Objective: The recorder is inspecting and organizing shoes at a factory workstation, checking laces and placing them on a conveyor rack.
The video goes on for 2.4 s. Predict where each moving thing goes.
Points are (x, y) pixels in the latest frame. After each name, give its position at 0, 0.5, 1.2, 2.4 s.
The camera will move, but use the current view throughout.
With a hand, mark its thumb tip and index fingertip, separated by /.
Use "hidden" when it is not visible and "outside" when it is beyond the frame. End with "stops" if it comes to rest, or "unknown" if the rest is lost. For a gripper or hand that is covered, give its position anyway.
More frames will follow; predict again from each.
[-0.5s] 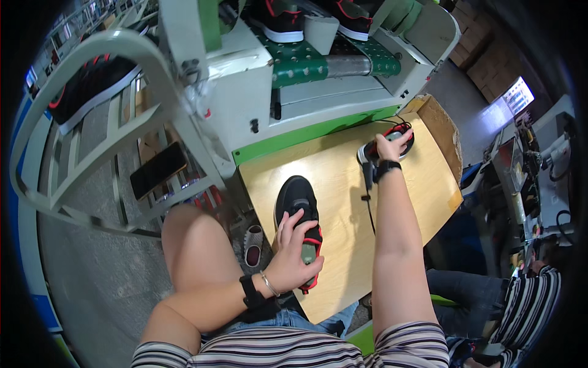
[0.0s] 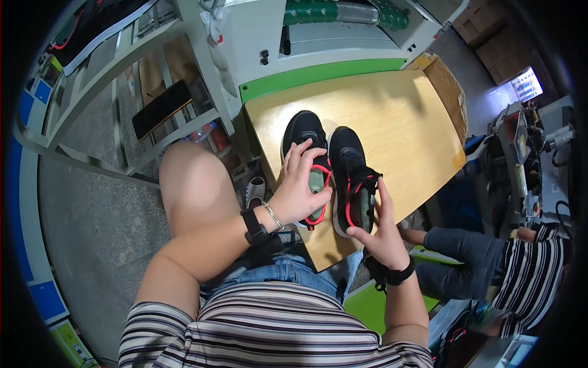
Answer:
black sneaker with red trim: (306, 166) (307, 166) (308, 166) outside
black sneaker with red trim: (352, 181) (353, 184) (350, 181) outside
left hand: (325, 189)/(321, 151) (326, 188)/(323, 151) (330, 202)/(301, 149) (374, 9)/outside
right hand: (359, 223)/(384, 178) (373, 210)/(370, 202) (359, 208)/(370, 183) (383, 41)/(385, 23)

